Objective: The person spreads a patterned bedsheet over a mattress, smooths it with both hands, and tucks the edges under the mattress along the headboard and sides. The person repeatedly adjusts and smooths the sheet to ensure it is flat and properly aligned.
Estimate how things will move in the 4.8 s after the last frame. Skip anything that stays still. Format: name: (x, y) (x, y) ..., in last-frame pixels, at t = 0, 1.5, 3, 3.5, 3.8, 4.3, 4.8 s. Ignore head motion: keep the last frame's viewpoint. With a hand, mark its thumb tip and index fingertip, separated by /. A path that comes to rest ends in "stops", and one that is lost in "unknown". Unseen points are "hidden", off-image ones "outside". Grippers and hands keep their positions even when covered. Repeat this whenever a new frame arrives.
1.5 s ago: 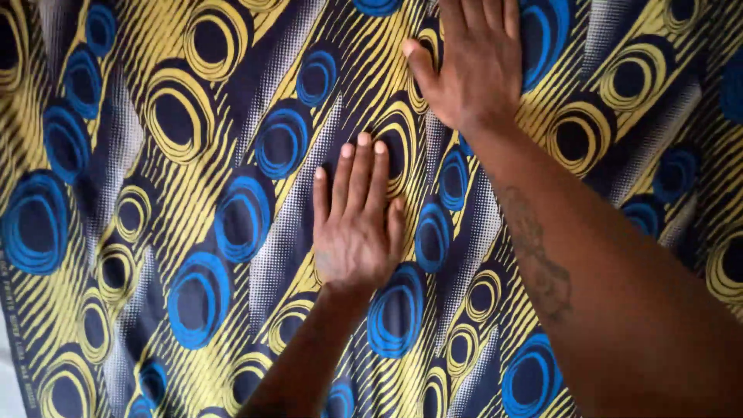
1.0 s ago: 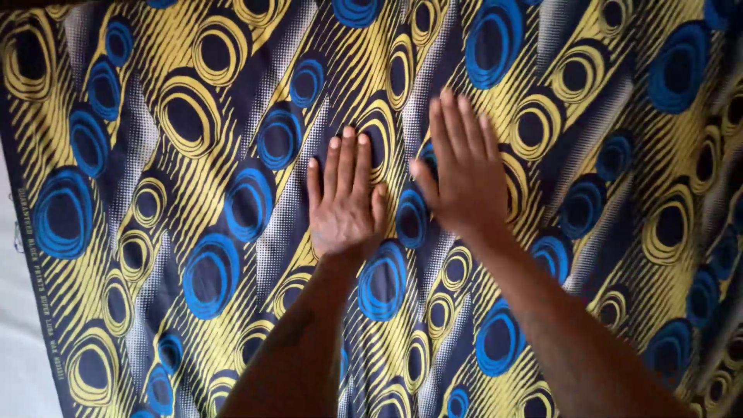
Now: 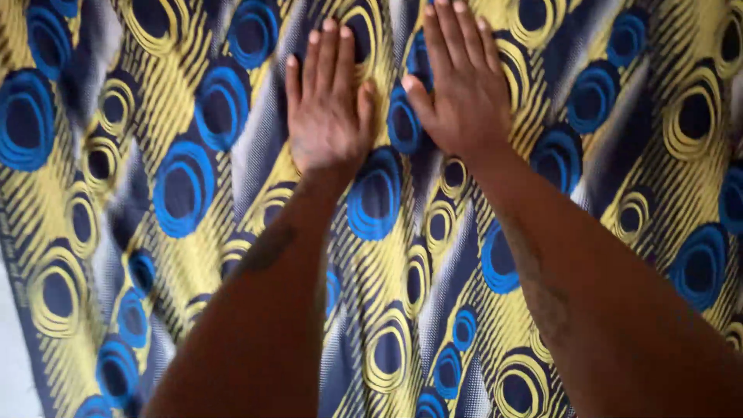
blue and yellow patterned bedsheet: (383, 197) (418, 140) (418, 309) (409, 414) outside outside outside
left hand: (369, 81)/(344, 31) (416, 196)/(404, 150) (220, 370)/(204, 366) (416, 369)/(405, 340) (379, 410)/(357, 392) outside outside
right hand: (403, 77)/(427, 9) (430, 163)/(455, 102) (694, 194)/(702, 182) (419, 386)/(425, 345) unknown

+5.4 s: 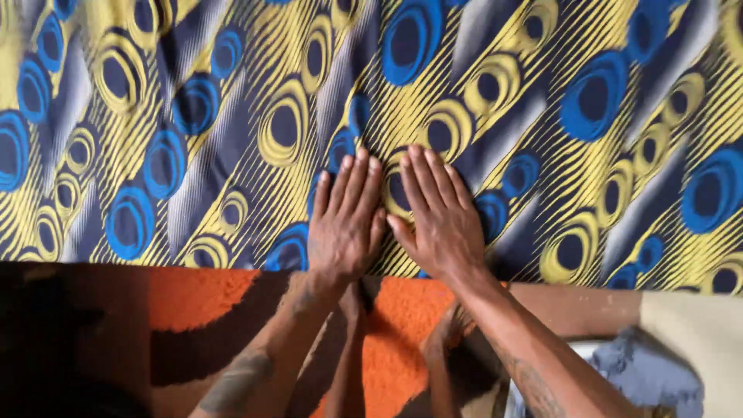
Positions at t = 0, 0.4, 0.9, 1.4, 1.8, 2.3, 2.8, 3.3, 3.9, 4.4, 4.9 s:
blue and yellow patterned bedsheet: (348, 104) (375, 68) (373, 37) (411, 24) (418, 10) outside outside outside outside outside outside
left hand: (388, 207)/(379, 160) (517, 193)/(504, 139) (682, 242)/(682, 182) (642, 177)/(622, 131) (728, 178)/outside (636, 57)/outside outside outside outside outside outside
right hand: (388, 211)/(405, 156) (512, 205)/(541, 150) (681, 207)/outside (639, 213)/(665, 158) outside (648, 108)/(675, 39) outside outside outside outside outside

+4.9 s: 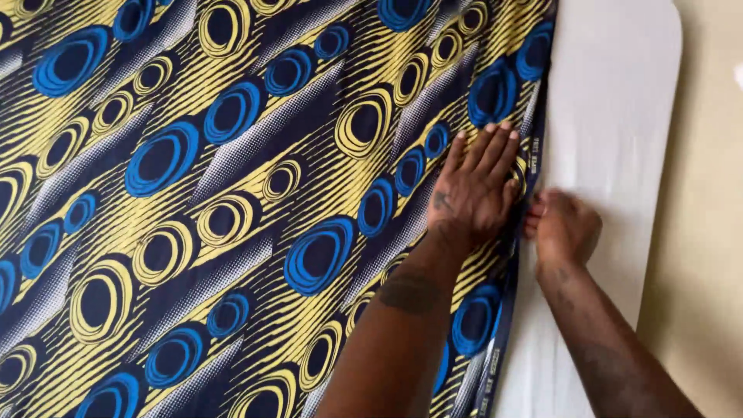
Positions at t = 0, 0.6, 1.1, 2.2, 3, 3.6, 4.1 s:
blue and yellow patterned bedsheet: (232, 221) (239, 235) (257, 207) (275, 179) (230, 233) (191, 286) (202, 203)
left hand: (515, 182)/(516, 134) (521, 175)/(522, 128) (538, 124)/(535, 75) (559, 90)/(552, 39) (513, 203)/(527, 157) (458, 415)/(464, 371) unknown
right hand: (541, 188)/(532, 195) (531, 175)/(536, 184) (551, 106)/(559, 124) (590, 84)/(617, 63) (523, 190)/(563, 140) (356, 287)/(419, 252) (429, 217)/(496, 209)

